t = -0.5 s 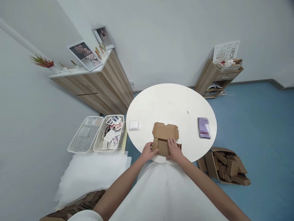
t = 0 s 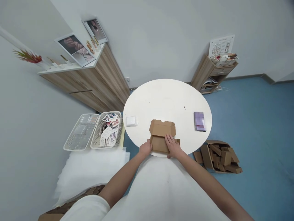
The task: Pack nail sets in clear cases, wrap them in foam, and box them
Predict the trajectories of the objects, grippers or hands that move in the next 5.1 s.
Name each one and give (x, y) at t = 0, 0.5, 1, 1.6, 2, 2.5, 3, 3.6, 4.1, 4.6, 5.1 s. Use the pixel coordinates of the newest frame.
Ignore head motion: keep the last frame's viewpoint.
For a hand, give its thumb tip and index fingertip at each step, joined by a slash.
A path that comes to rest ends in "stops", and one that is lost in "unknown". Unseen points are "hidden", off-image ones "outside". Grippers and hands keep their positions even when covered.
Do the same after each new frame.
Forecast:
brown cardboard mailer box: (162, 138) (162, 138) (162, 136) (164, 135) (164, 136) (165, 136) (166, 135) (165, 132) (167, 129) (170, 117) (170, 117)
left hand: (151, 144)/(150, 144) (154, 149)/(149, 141) (156, 154)/(154, 134) (159, 152)/(155, 133) (161, 154)/(157, 134) (162, 154)/(157, 135) (162, 154)/(158, 134) (161, 149)/(152, 135) (160, 139)/(157, 137) (165, 129)/(160, 126) (166, 129)/(159, 126)
right hand: (169, 159)/(164, 136) (169, 158)/(165, 137) (172, 154)/(164, 135) (182, 141)/(182, 139) (175, 143)/(175, 140) (178, 144)/(177, 142) (178, 141)/(177, 140) (174, 138)/(178, 135) (180, 137)/(178, 136) (182, 127)/(181, 124) (181, 127)/(181, 124)

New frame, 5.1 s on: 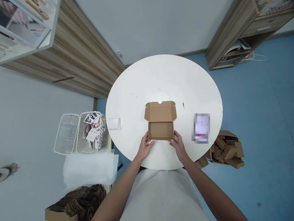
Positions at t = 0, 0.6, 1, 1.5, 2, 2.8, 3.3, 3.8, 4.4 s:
foam-wrapped nail case: (114, 123) (114, 123) (114, 123) (118, 125) (129, 130) (159, 130) (160, 132) (159, 140) (156, 136)
left hand: (153, 140)/(147, 132) (122, 137)/(119, 132) (109, 129)/(106, 124) (114, 129)/(113, 124) (124, 136)/(123, 130) (160, 141)/(156, 130) (161, 144)/(158, 134) (156, 153)/(156, 144) (157, 150)/(157, 142)
right hand: (173, 139)/(175, 131) (135, 146)/(140, 137) (112, 134)/(121, 125) (115, 135)/(120, 126) (131, 143)/(131, 131) (163, 144)/(163, 134) (163, 148)/(163, 137) (163, 157)/(160, 148) (163, 157)/(166, 146)

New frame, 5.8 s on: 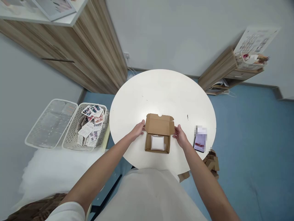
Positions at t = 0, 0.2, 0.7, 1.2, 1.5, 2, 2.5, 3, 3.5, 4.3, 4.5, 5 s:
brown cardboard mailer box: (159, 133) (159, 132) (160, 135) (160, 144) (159, 146) (158, 147) (159, 142) (162, 141) (161, 136) (160, 137) (159, 140) (159, 148)
left hand: (144, 120)/(147, 124) (147, 117)/(151, 121) (143, 124)/(151, 124) (149, 147)/(154, 142) (150, 154)/(148, 142) (150, 159)/(150, 146) (147, 147)/(146, 136) (150, 140)/(150, 138) (149, 137)/(152, 133) (151, 136)/(150, 132) (149, 141)/(148, 136) (149, 156)/(146, 145)
right hand: (179, 125)/(171, 126) (179, 121)/(169, 123) (186, 129)/(173, 127) (171, 155)/(171, 147) (164, 165)/(168, 152) (163, 165)/(168, 152) (170, 156)/(174, 145) (177, 145)/(175, 144) (175, 142)/(174, 140) (172, 142)/(172, 135) (171, 147)/(172, 140) (165, 164)/(170, 154)

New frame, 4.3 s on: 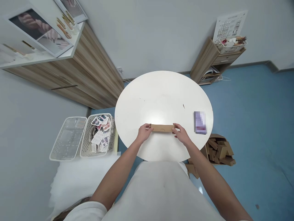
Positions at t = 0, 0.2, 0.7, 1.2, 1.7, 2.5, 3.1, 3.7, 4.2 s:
brown cardboard mailer box: (162, 128) (162, 131) (164, 139) (165, 139) (165, 138) (172, 140) (221, 161) (280, 181) (281, 167)
left hand: (153, 128)/(152, 126) (152, 133)/(151, 130) (156, 147)/(152, 139) (157, 145)/(154, 136) (159, 143)/(154, 135) (164, 142)/(161, 135) (211, 161)/(207, 147) unknown
right hand: (173, 129)/(173, 124) (173, 134)/(173, 128) (172, 150)/(175, 142) (172, 152)/(176, 143) (177, 146)/(180, 139) (182, 151)/(188, 139) (231, 177)/(241, 172) (287, 195)/outside (289, 185)/(287, 180)

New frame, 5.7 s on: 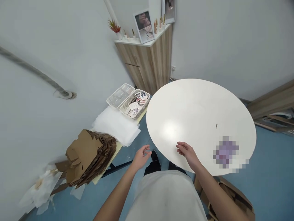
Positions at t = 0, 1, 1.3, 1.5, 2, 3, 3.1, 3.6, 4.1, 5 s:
pink nail set card: hidden hidden hidden (128, 102) (129, 102) (127, 106) (127, 109) (138, 129) (159, 143) (185, 146)
left hand: (151, 151)/(150, 145) (122, 133)/(125, 129) (122, 124)/(124, 121) (124, 115)/(125, 114) (130, 106)/(131, 108) (127, 112)/(126, 109) (126, 116)/(126, 111) (136, 137)/(139, 124) (153, 147)/(161, 136) (178, 143)/(178, 146)
right hand: (180, 145)/(178, 144) (135, 133)/(137, 132) (130, 121)/(132, 121) (130, 115)/(131, 114) (131, 109)/(134, 107) (131, 110)/(134, 108) (131, 113)/(135, 110) (141, 137)/(147, 129) (163, 152)/(169, 143) (192, 149)/(189, 149)

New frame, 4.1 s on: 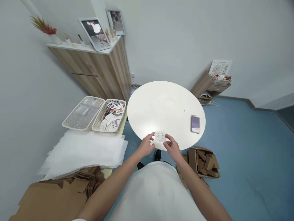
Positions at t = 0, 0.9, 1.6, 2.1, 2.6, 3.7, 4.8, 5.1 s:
pink nail set card: (159, 138) (178, 129) (180, 127) (178, 127) (171, 125) (139, 121) (136, 118) (135, 116)
left hand: (154, 145)/(156, 132) (172, 130)/(172, 133) (173, 126)/(172, 126) (172, 127)/(169, 125) (166, 127)/(164, 128) (138, 127)/(136, 124) (134, 130)/(136, 124) (134, 127)/(135, 122)
right hand: (165, 143)/(165, 135) (182, 130)/(179, 132) (183, 129)/(182, 128) (180, 130)/(182, 131) (174, 130)/(173, 131) (142, 127)/(143, 122) (137, 131)/(137, 125) (137, 128)/(136, 123)

